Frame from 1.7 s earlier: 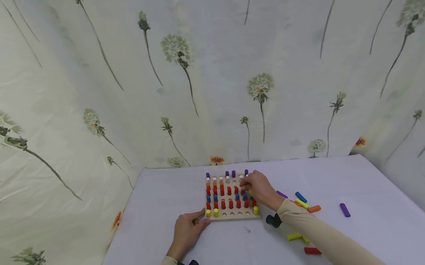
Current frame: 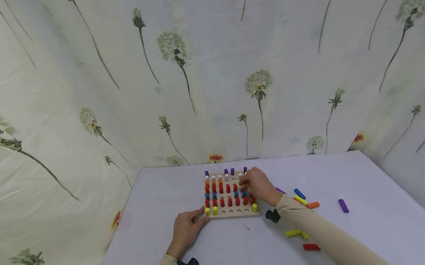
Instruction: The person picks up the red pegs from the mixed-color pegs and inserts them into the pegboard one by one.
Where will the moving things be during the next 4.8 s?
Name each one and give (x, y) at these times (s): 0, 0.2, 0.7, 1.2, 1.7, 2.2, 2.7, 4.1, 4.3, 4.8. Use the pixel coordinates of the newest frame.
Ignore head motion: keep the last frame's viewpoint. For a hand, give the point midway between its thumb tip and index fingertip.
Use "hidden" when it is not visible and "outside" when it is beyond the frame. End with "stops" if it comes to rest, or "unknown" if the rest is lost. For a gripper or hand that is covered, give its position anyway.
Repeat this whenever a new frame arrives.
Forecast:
red peg: (311, 247) (311, 247) (311, 247) (311, 247) (311, 247) (310, 248) (292, 218) (256, 182) (254, 182) (252, 187)
right hand: (248, 185) (247, 185) (264, 181) (299, 213) (311, 243) (309, 245) (289, 211) (264, 177) (262, 178) (258, 182)

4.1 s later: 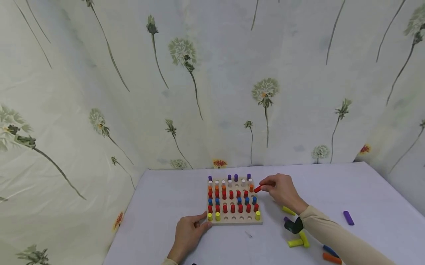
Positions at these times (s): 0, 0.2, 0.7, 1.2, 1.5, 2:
right hand: (268, 184) (266, 185) (262, 189) (259, 192) stops

